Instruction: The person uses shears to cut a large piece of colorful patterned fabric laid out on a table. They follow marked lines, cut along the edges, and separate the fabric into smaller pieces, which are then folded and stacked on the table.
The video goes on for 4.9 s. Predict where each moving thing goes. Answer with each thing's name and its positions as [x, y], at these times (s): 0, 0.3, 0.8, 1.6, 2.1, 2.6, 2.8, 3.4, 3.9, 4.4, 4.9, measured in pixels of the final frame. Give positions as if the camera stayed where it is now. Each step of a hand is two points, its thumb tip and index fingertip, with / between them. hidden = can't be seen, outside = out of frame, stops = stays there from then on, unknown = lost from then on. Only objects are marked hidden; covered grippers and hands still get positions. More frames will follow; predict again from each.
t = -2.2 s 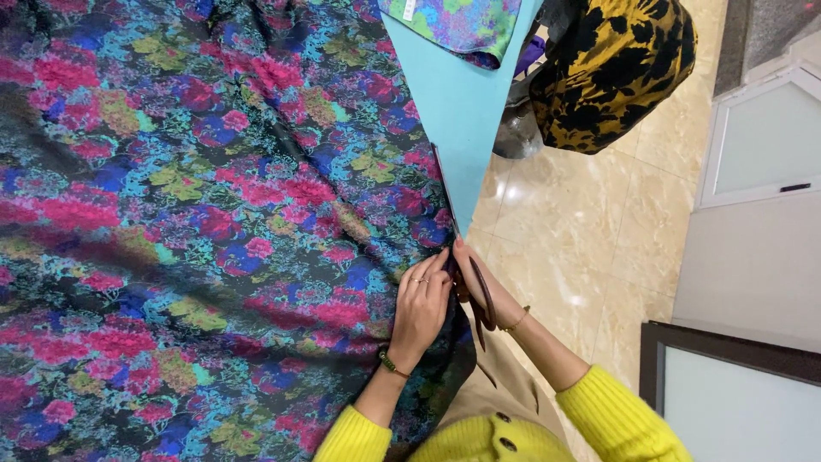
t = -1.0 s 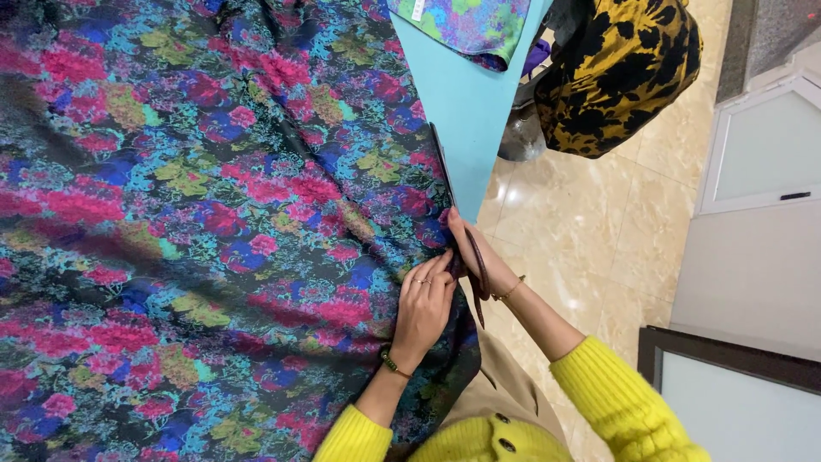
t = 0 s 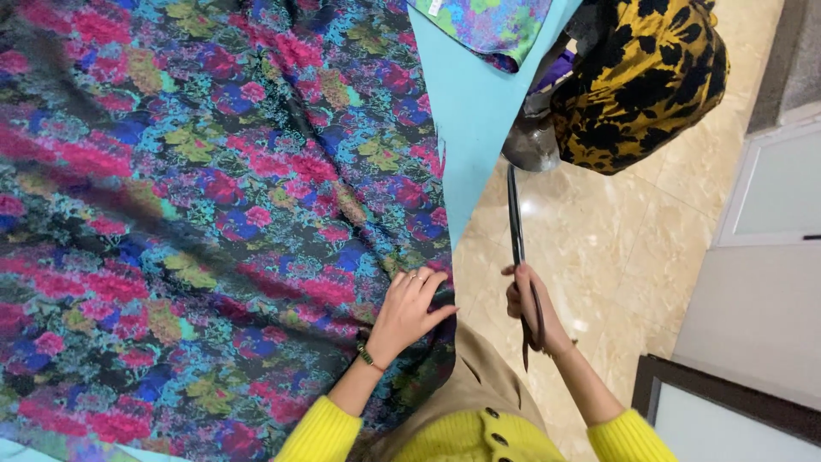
large dark tailor's shears: [520, 263] [540, 287] [562, 290] [553, 313] [515, 332] [429, 360] [418, 357] [397, 366] [402, 398] [417, 399] [432, 384]
large floral fabric panel: [221, 225] [221, 225] [258, 275] [227, 296] [192, 269] [205, 198] [209, 197] [136, 245] [162, 231] [196, 215] [189, 222]
left hand: [454, 307]/[444, 278] [395, 303]/[365, 278] [275, 373]/[224, 381] [395, 388]/[364, 362] [369, 307]/[374, 297] [289, 74]/[257, 59] [262, 70]/[257, 58] [212, 70]/[208, 41] [267, 66]/[265, 63] [330, 21]/[328, 23] [368, 154]/[343, 114]
right hand: [520, 262]/[501, 272] [541, 287]/[522, 297] [563, 291]/[544, 300] [553, 314]/[535, 324] [508, 338]/[500, 348] [412, 374]/[418, 369] [402, 374]/[406, 375] [399, 385]/[395, 371] [393, 408]/[380, 402] [411, 414]/[403, 410] [422, 398]/[414, 388]

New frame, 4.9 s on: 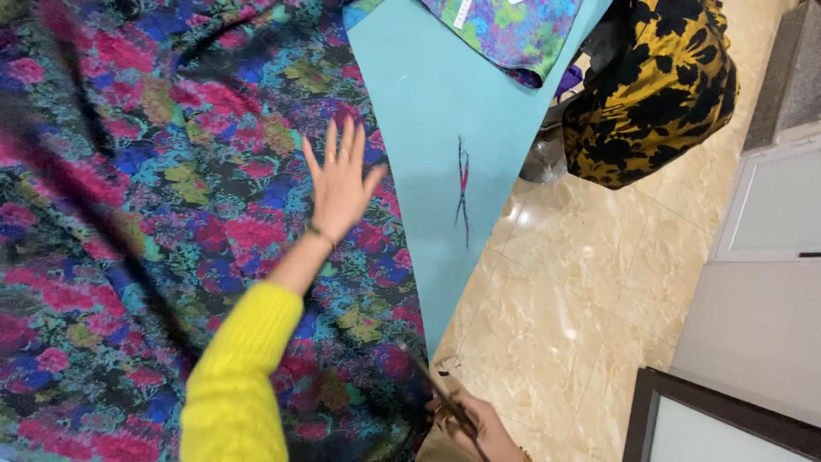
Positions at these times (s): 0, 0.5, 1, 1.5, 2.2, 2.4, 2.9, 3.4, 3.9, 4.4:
large dark tailor's shears: [449, 404] [494, 362] [487, 366] [479, 356] [440, 374] [433, 374] [430, 368] [428, 372] [421, 347] [421, 342]
large floral fabric panel: [199, 231] [184, 250] [184, 258] [183, 268] [189, 282] stops
left hand: [388, 165]/[363, 123] [449, 385]/[442, 335] [451, 448]/[460, 429] [412, 380]/[410, 381] [412, 395]/[412, 389] [411, 394]/[411, 389] [409, 393]/[409, 389] [408, 395]/[408, 392] stops
right hand: [439, 419]/[430, 408] [475, 377]/[477, 379] [473, 384]/[474, 386] [472, 371]/[462, 365] [448, 383]/[423, 377] [435, 380]/[426, 396] [432, 370]/[432, 393] [429, 371]/[432, 397] [420, 349]/[423, 373] [422, 341]/[426, 370]

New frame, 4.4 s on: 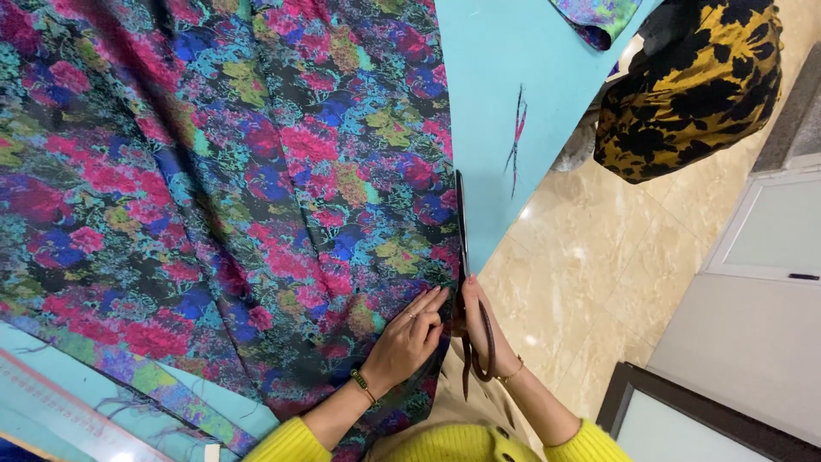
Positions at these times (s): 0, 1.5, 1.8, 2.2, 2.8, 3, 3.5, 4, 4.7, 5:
large dark tailor's shears: [466, 276] [463, 216] [464, 210] [465, 188] [463, 171] [463, 168] [521, 203] [590, 285] [641, 233] [634, 213]
large floral fabric panel: [231, 189] [231, 189] [231, 189] [231, 189] [231, 189] [231, 189] [231, 189] [225, 182] [258, 184] [258, 184]
thin dark thread-like trimming: hidden hidden hidden hidden hidden hidden [461, 136] [461, 136] [461, 136] [466, 109]
left hand: [440, 326]/[440, 325] [441, 328]/[440, 328] [441, 329]/[440, 328] [442, 329]/[441, 328] [442, 330]/[440, 329] [443, 330]/[441, 329] [440, 324]/[441, 323] [374, 311]/[377, 313] [466, 157]/[455, 150] [461, 136]/[464, 138]
right hand: [467, 274]/[466, 303] [459, 211]/[461, 239] [463, 206]/[456, 211] [460, 187]/[447, 187] [457, 166]/[458, 164] [455, 163]/[455, 163] [527, 196]/[505, 215] [590, 281]/[572, 289] [639, 231]/[623, 241] [633, 211]/[615, 221]

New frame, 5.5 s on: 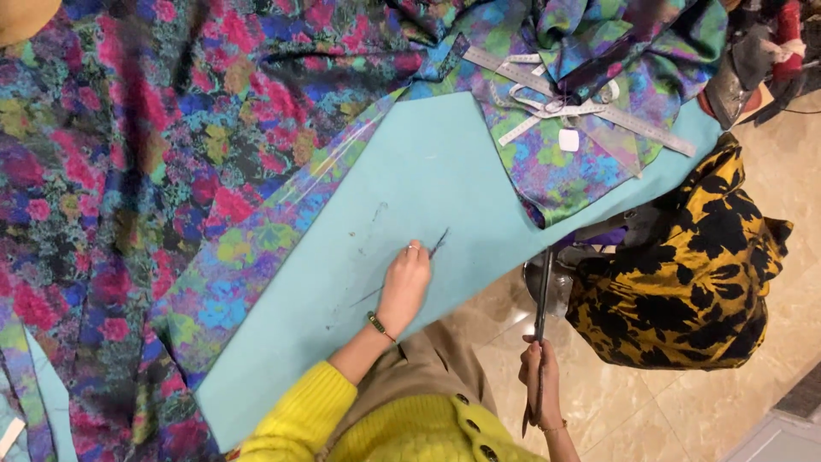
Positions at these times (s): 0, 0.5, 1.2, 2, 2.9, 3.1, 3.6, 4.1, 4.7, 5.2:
large dark tailor's shears: [539, 340] [518, 285] [414, 311] [383, 344] [581, 244] [679, 193] [702, 103] [625, 107] [749, 104] [743, 101]
thin pink and dark fabric trimming: [430, 253] [352, 316] hidden hidden hidden hidden hidden hidden hidden hidden
crumpled floral fabric piece: [629, 51] [629, 51] [629, 51] [629, 51] [629, 51] [629, 51] [641, 3] [614, 12] [565, 46] [566, 50]
left hand: [407, 270]/[421, 266] [328, 315]/[329, 310] outside [198, 427]/[156, 428] [368, 257]/[345, 228] [378, 224]/[352, 202] [374, 219]/[345, 201] [364, 220]/[339, 206] [370, 212]/[344, 200] [377, 212]/[355, 194]
right hand: [533, 343]/[522, 341] [513, 298]/[509, 301] [426, 306]/[418, 299] [393, 349]/[384, 341] [569, 258]/[576, 248] [651, 208]/[677, 191] [676, 116]/[697, 97] [608, 125]/[619, 87] [729, 137]/[717, 102] [744, 135]/[738, 99]

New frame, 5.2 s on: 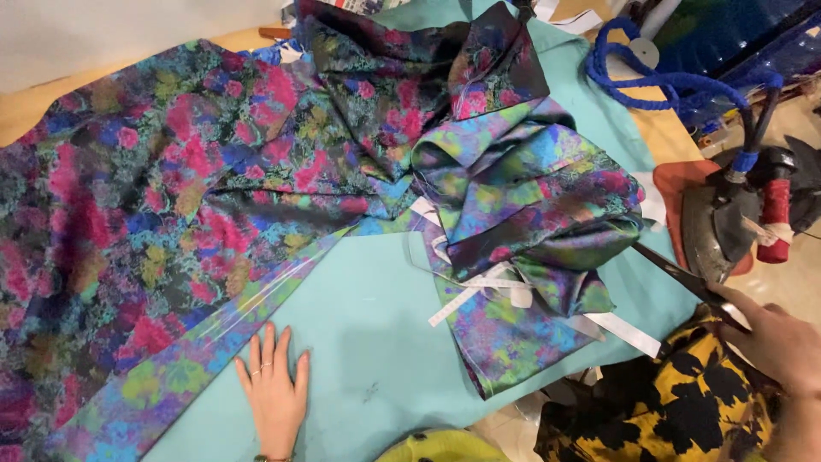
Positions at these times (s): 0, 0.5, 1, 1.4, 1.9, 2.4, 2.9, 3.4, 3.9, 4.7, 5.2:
large dark tailor's shears: [712, 295] [713, 235] [637, 200] [601, 296] stops
large floral fabric panel: [154, 225] [154, 225] [154, 225] [154, 225] [74, 341] outside [163, 434] [217, 436] [233, 428] [246, 430] [246, 430]
left hand: [306, 356]/[289, 330] [306, 353]/[289, 329] [311, 353]/[292, 332] [252, 371]/[231, 348] outside outside outside outside outside [215, 388]/[200, 363] [88, 398]/[55, 379]
right hand: [719, 324]/[714, 280] [709, 263]/[723, 226] [640, 233]/[649, 189] [654, 219]/[659, 203] [327, 286]/[292, 270] outside [380, 330]/[398, 293] [515, 404]/[517, 373] [425, 369]/[432, 343] [245, 375]/[236, 347] [327, 317]/[321, 291]

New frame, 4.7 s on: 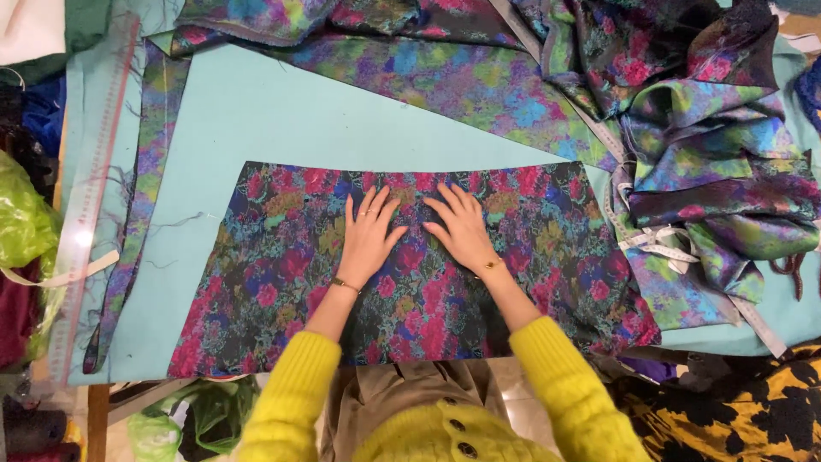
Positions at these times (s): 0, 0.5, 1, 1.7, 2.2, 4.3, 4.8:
large floral fabric panel: [413, 267] [413, 267] [413, 267] [429, 266] [478, 268] hidden [335, 210]
left hand: [404, 225]/[395, 201] [302, 192]/[283, 166] [264, 212]/[219, 201] [209, 353]/[202, 366] [419, 372]/[414, 378] unknown
right hand: [427, 225]/[427, 199] [506, 205]/[510, 181] [522, 235]/[534, 210] [374, 215]/[366, 187] [377, 286]/[369, 291] unknown

